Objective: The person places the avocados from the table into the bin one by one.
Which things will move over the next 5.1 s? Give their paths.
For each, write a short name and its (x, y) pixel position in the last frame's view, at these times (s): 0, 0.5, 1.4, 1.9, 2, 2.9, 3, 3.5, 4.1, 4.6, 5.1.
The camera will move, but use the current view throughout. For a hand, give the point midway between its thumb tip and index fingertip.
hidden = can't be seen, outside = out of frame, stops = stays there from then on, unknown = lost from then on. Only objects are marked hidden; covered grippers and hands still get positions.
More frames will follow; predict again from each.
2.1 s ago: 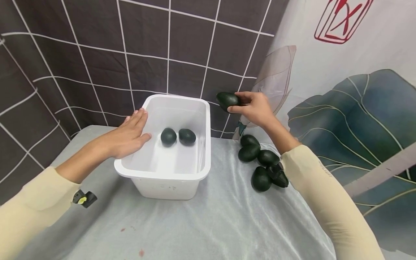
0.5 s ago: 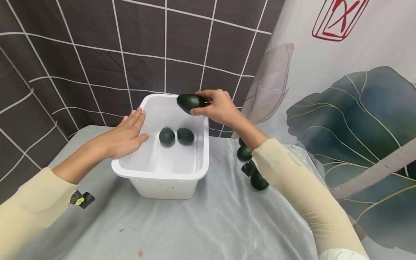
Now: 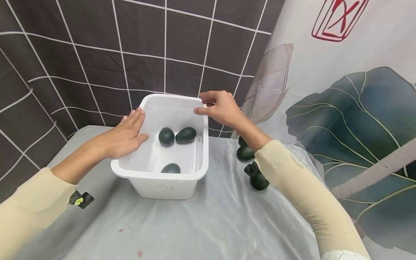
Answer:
right hand: (199, 104) (205, 104) (216, 108) (227, 113) (229, 115) (248, 134) (250, 136) (254, 144) (254, 150) stops

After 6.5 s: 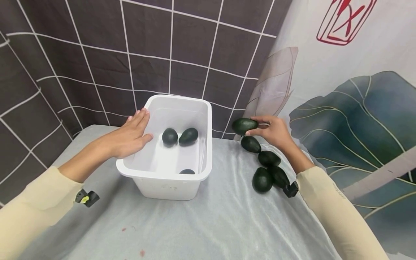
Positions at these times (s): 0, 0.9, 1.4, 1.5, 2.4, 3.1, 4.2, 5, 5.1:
dark green avocado: (244, 126) (236, 111) (228, 101) (226, 99) (206, 98) (158, 160) stops
right hand: (252, 126) (244, 111) (235, 102) (233, 100) (213, 96) (202, 102) (216, 106) (231, 113) (233, 115)

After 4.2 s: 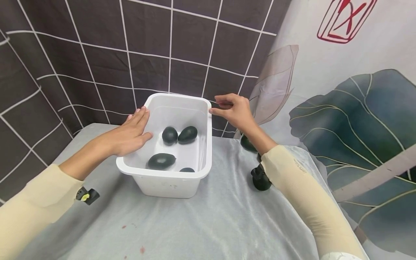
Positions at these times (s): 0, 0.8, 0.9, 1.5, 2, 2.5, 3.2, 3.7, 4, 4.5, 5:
dark green avocado: (248, 144) (248, 144) (248, 144) (248, 144) (248, 144) (248, 144) (249, 143) (249, 143) (249, 142) (249, 141) (246, 136)
right hand: (216, 105) (230, 112) (233, 113) (244, 121) (252, 128) (255, 136) (258, 144) (256, 145) (255, 144) (255, 141) (254, 136)

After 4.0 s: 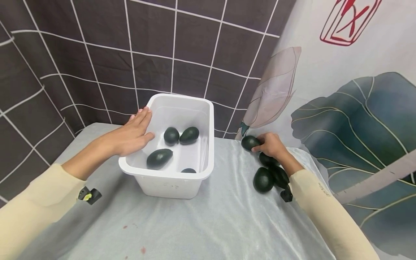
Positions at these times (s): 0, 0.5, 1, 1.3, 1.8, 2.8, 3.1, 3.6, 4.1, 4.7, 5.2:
dark green avocado: (252, 143) (251, 141) (249, 137) (249, 134) (249, 124) (241, 111) (236, 108) (228, 105) (219, 103) (204, 106) (170, 170)
right hand: (257, 145) (257, 142) (256, 137) (256, 135) (256, 125) (249, 110) (244, 108) (236, 105) (226, 103) (211, 105) (206, 107)

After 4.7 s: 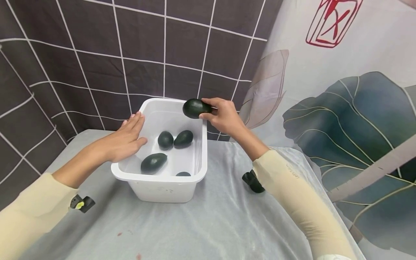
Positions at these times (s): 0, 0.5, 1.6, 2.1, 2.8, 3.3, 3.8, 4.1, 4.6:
dark green avocado: (196, 108) (164, 173) stops
right hand: (203, 108) (198, 110) (215, 118) (222, 125) (235, 135) (246, 140) (258, 145) (264, 149) (270, 154)

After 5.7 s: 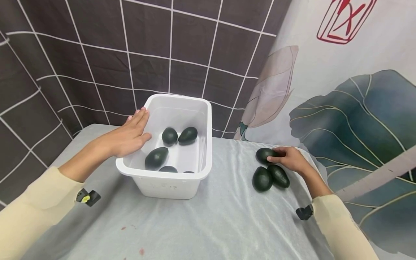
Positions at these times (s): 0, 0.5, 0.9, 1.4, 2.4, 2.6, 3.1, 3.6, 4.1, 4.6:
dark green avocado: (267, 156) (265, 155) (265, 148) (264, 140) (262, 124) (258, 121) (249, 117) (241, 116) (230, 114) (226, 109)
right hand: (273, 154) (271, 153) (270, 147) (271, 139) (267, 123) (263, 120) (254, 116) (245, 114) (235, 113) (231, 109)

